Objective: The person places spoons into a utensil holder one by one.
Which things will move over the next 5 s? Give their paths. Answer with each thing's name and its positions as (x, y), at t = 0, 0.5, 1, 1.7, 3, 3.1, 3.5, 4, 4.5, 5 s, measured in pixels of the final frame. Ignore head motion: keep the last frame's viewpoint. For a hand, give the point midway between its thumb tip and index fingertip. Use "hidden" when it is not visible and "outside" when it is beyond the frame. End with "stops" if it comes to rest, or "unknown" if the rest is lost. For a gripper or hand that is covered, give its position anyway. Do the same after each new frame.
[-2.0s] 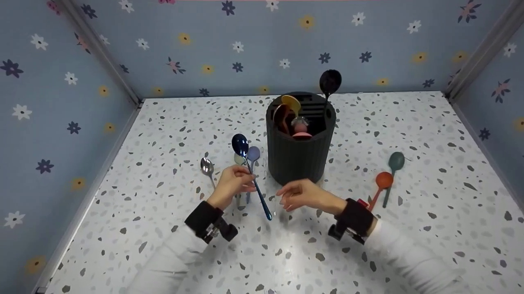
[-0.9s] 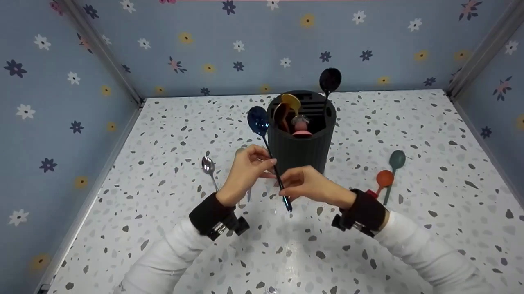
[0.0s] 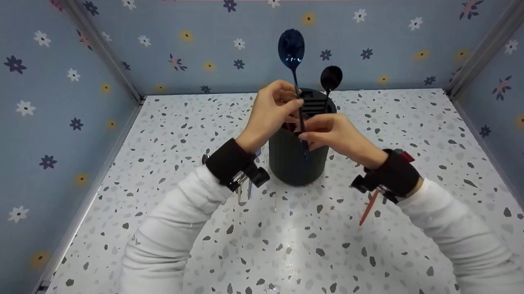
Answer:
shiny dark blue metal spoon: (297, 91) (321, 65) (329, 65) (336, 92) stops
ornate silver spoon: (206, 160) (206, 160) (206, 160) (206, 160) (206, 160) (206, 160) (206, 160) (206, 160) (216, 175) (218, 174)
left hand: (295, 94) (317, 70) (324, 70) (323, 78) (235, 106) (233, 113) (224, 135) (212, 157) (208, 169) (208, 171)
right hand: (295, 130) (310, 102) (315, 98) (319, 99) (332, 130) (330, 134) (325, 151) (314, 169) (305, 175) (295, 179)

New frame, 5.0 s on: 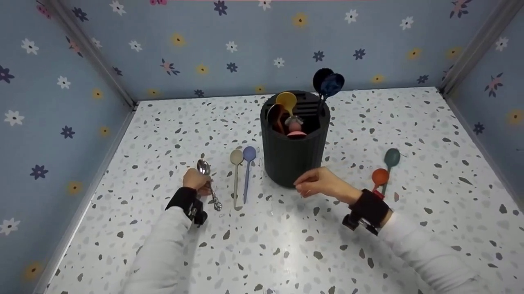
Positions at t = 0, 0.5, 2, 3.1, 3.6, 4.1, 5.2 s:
ornate silver spoon: (209, 184) (211, 187) (240, 185) (250, 159) (262, 116) (266, 95) hidden
left hand: (204, 176) (206, 179) (239, 173) (251, 142) (260, 102) (264, 83) (240, 96)
right hand: (290, 182) (270, 196) (250, 197) (260, 169) (269, 131) (270, 107) (268, 133)

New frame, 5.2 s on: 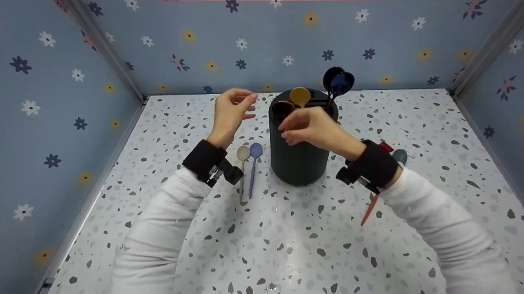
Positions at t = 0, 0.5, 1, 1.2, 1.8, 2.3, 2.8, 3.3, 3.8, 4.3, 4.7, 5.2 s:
beige plastic spoon: (242, 174) (242, 174) (242, 174) (242, 174) (242, 174) (243, 172) (244, 172) (254, 164) (264, 158) (265, 146) (267, 129) (275, 94)
left hand: (250, 92) (241, 125) (240, 145) (239, 150) (238, 161) (236, 167) (239, 169) (249, 162) (259, 154) (260, 139) (263, 123) (271, 92)
right hand: (277, 129) (278, 164) (282, 176) (284, 179) (289, 185) (288, 189) (285, 192) (278, 190) (269, 182) (270, 169) (272, 151) (280, 118)

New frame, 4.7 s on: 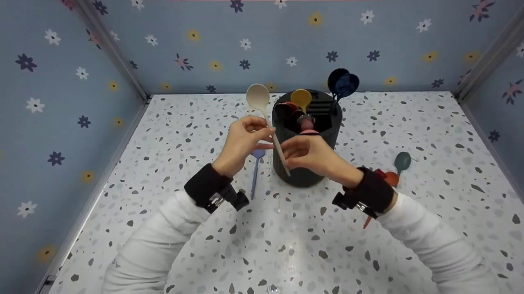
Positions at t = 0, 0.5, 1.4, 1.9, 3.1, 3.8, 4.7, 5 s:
beige plastic spoon: (271, 130) (280, 95) (280, 97) (283, 120) stops
left hand: (266, 124) (275, 93) (273, 89) (254, 106) (251, 154) (250, 163) (257, 168) (260, 169)
right hand: (276, 153) (283, 119) (282, 105) (277, 133) (275, 175) (283, 183) (283, 187) (279, 189)

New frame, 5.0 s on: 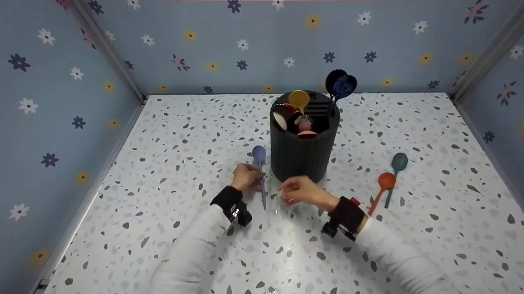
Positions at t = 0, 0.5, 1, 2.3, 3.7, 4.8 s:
lavender plastic spoon: (262, 177) (268, 179) (270, 177) (271, 160) (274, 89) (286, 120)
left hand: (257, 170) (262, 171) (264, 169) (265, 152) (270, 87) (248, 105)
right hand: (277, 190) (277, 188) (274, 190) (276, 177) (284, 117) (313, 129)

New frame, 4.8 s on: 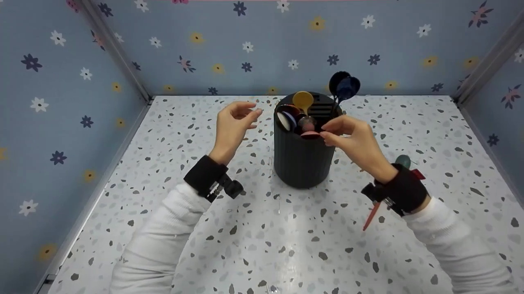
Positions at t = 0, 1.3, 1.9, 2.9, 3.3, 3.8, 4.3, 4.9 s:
orange plastic spoon: (375, 210) (375, 210) (378, 199) (372, 195) (363, 192) (344, 190) (333, 191) (332, 186)
left hand: (253, 105) (268, 160) (277, 171) (290, 185) (297, 190) (309, 197) (318, 207) (322, 205)
right hand: (317, 129) (381, 173) (378, 188) (369, 185) (361, 181) (347, 180) (337, 182) (339, 175)

